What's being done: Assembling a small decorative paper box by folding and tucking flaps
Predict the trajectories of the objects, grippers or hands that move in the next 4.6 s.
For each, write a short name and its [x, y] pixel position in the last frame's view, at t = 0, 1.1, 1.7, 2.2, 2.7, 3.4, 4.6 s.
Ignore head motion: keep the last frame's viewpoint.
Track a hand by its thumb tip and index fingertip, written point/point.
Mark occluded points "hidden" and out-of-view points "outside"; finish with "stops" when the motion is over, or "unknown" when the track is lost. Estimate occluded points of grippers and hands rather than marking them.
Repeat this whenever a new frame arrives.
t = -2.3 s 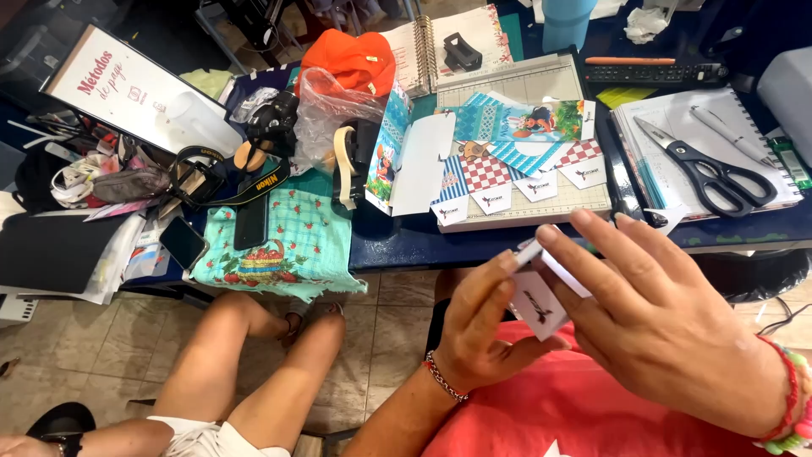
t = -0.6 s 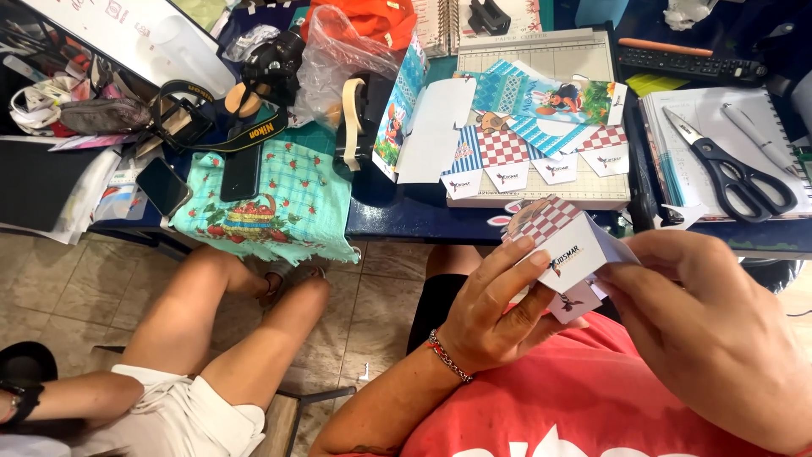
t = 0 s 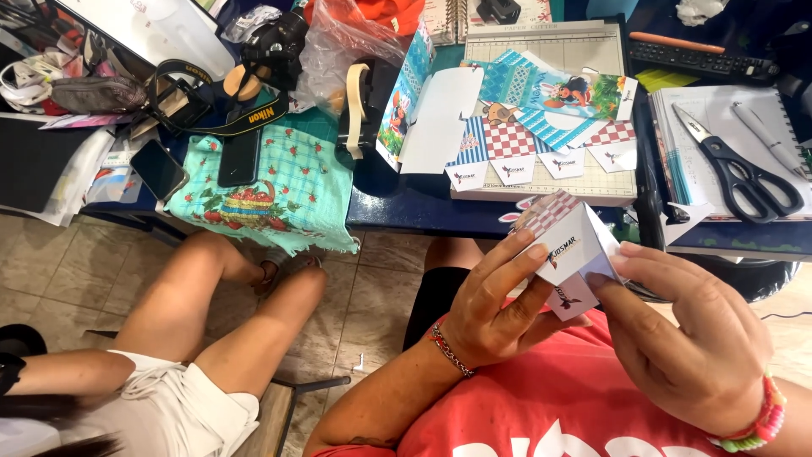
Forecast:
small striped and checkered paper box: [565, 250] [568, 255] [574, 262] [577, 274] [573, 272] [571, 279] [563, 252]
left hand: [584, 316]/[551, 277] [581, 331]/[549, 275] [573, 332]/[542, 263] [558, 333]/[554, 279] [554, 319]/[561, 279] [549, 325]/[545, 277] [569, 297]/[542, 245]
right hand: [624, 289]/[603, 291] [604, 291]/[604, 288] [596, 271]/[608, 263] [621, 272]/[598, 235] [598, 287]/[589, 278] [591, 288]/[585, 262] [616, 279]/[591, 217]

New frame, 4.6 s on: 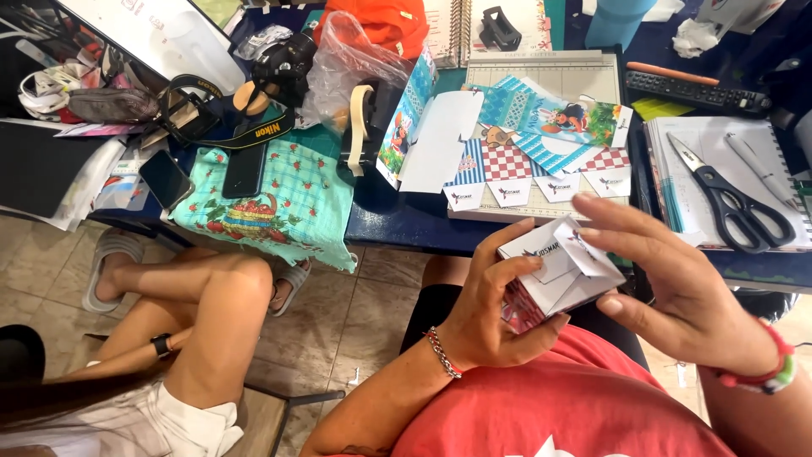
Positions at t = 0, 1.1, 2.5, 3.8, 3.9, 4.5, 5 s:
small striped and checkered paper box: [556, 273] [556, 292] [570, 333] [572, 355] [572, 356] [563, 351] [561, 348]
left hand: [562, 318]/[535, 266] [553, 335]/[536, 283] [575, 337]/[556, 315] [569, 365]/[580, 333] [570, 367]/[579, 337] [576, 395]/[578, 328] [546, 384]/[539, 304]
right hand: [607, 302]/[584, 239] [613, 353]/[633, 322] [578, 336]/[577, 317] [611, 359]/[583, 340] [614, 357]/[583, 343] [607, 347]/[581, 332] [608, 345]/[583, 319]

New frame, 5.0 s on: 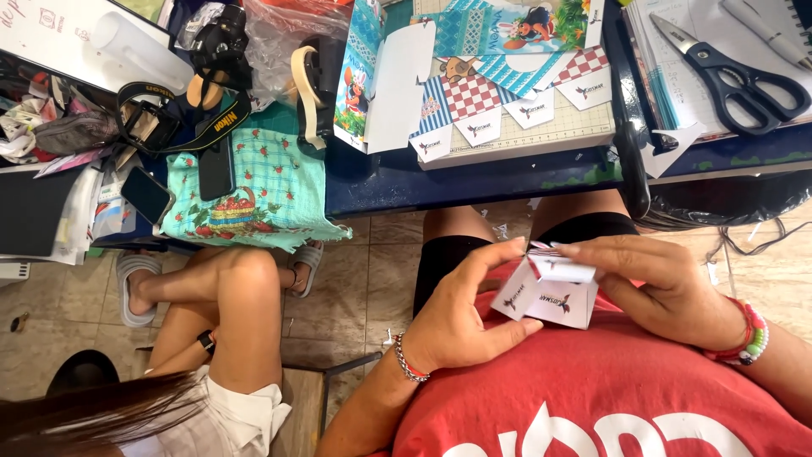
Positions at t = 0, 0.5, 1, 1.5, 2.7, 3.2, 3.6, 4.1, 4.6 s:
small striped and checkered paper box: [548, 287] [547, 222] [523, 198] [508, 223] [512, 237] [515, 248] [512, 245] stops
left hand: [535, 327]/[517, 247] [544, 284]/[521, 224] [537, 242]/[502, 200] [500, 267]/[445, 207] [510, 310]/[472, 206] [513, 308]/[469, 214] [509, 299]/[473, 213] [503, 291]/[477, 211] [502, 293]/[479, 211]
right hand: [601, 273]/[568, 252] [607, 191]/[593, 169] [586, 181]/[564, 155] [550, 263]/[529, 213] [555, 290]/[546, 242] [562, 301]/[553, 249] [554, 294]/[541, 235] [546, 286]/[536, 234] [545, 288]/[534, 237]

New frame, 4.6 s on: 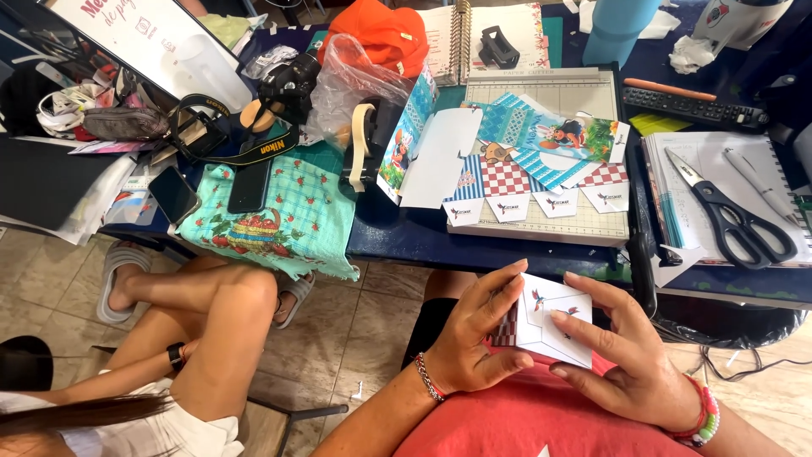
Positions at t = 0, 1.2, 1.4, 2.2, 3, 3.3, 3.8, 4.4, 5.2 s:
small striped and checkered paper box: [542, 317] [548, 319] [542, 322] [546, 317] [546, 318] [519, 297] [329, 197] [479, 292] [538, 332]
left hand: [528, 364]/[520, 283] [543, 363]/[534, 304] [541, 365]/[536, 307] [520, 364]/[511, 287] [521, 360]/[508, 283] [515, 357]/[468, 263] [310, 222]/[245, 188] [491, 336]/[430, 289] [531, 378]/[504, 350]
right hand: [557, 370]/[558, 318] [603, 336]/[608, 314] [585, 354]/[615, 289] [573, 366]/[587, 277] [566, 362]/[581, 276] [562, 329]/[581, 216] [537, 355]/[573, 228] [531, 394]/[533, 379] [592, 447]/[603, 352]

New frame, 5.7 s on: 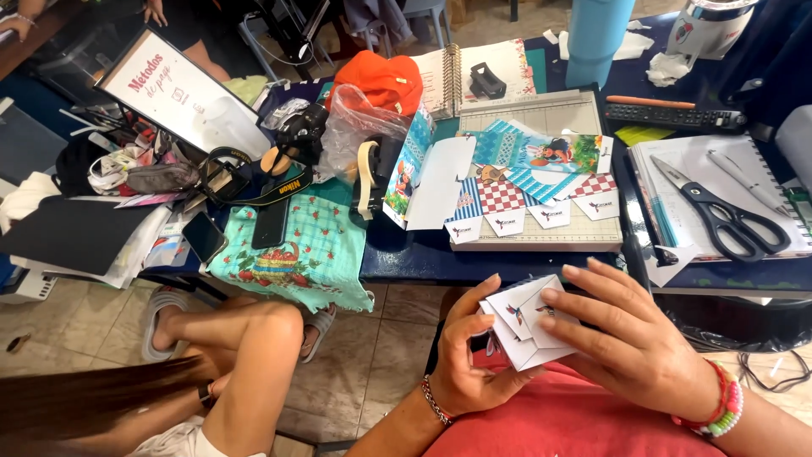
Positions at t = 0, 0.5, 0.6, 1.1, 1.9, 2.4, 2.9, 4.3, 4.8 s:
small striped and checkered paper box: [529, 322] [541, 331] [538, 330] [537, 327] [517, 292] [546, 307] [541, 309] [547, 307] [541, 301]
left hand: [535, 371]/[488, 319] [533, 378]/[490, 294] [527, 374]/[479, 289] [524, 371]/[487, 289] [503, 326]/[476, 258] [550, 355]/[504, 301] [549, 358]/[509, 324] [548, 341]/[521, 306] [542, 339]/[516, 306]
right hand: [558, 353]/[545, 322] [572, 383]/[551, 326] [569, 386]/[550, 328] [560, 377]/[546, 324] [540, 345]/[548, 264] [601, 328]/[591, 277] [602, 327]/[588, 286] [561, 331]/[600, 283] [593, 326]/[585, 310]

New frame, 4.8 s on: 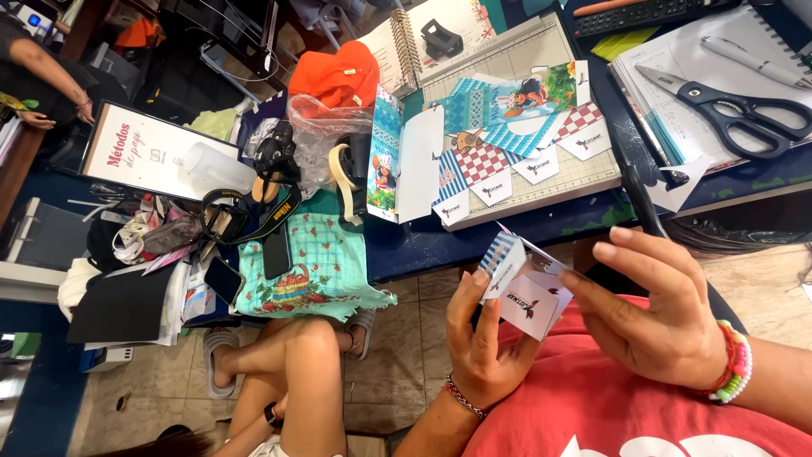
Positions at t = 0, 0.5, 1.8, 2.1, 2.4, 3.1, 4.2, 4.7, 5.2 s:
small striped and checkered paper box: [524, 283] [544, 271] [547, 285] [538, 285] [530, 281] [541, 284] [540, 277] [527, 271] [513, 254]
left hand: [540, 317]/[492, 301] [541, 318]/[494, 296] [549, 323]/[507, 283] [548, 319]/[512, 263] [538, 313]/[494, 259] [545, 334]/[501, 261] [541, 330]/[498, 257] [539, 316]/[453, 252] [532, 303]/[441, 254]
right hand: [584, 295]/[569, 283] [553, 329]/[558, 264] [564, 313]/[563, 295] [563, 306]/[558, 291] [581, 295]/[576, 265] [574, 318]/[548, 268] [570, 322]/[537, 297] [559, 318]/[542, 235] [574, 297]/[602, 212]

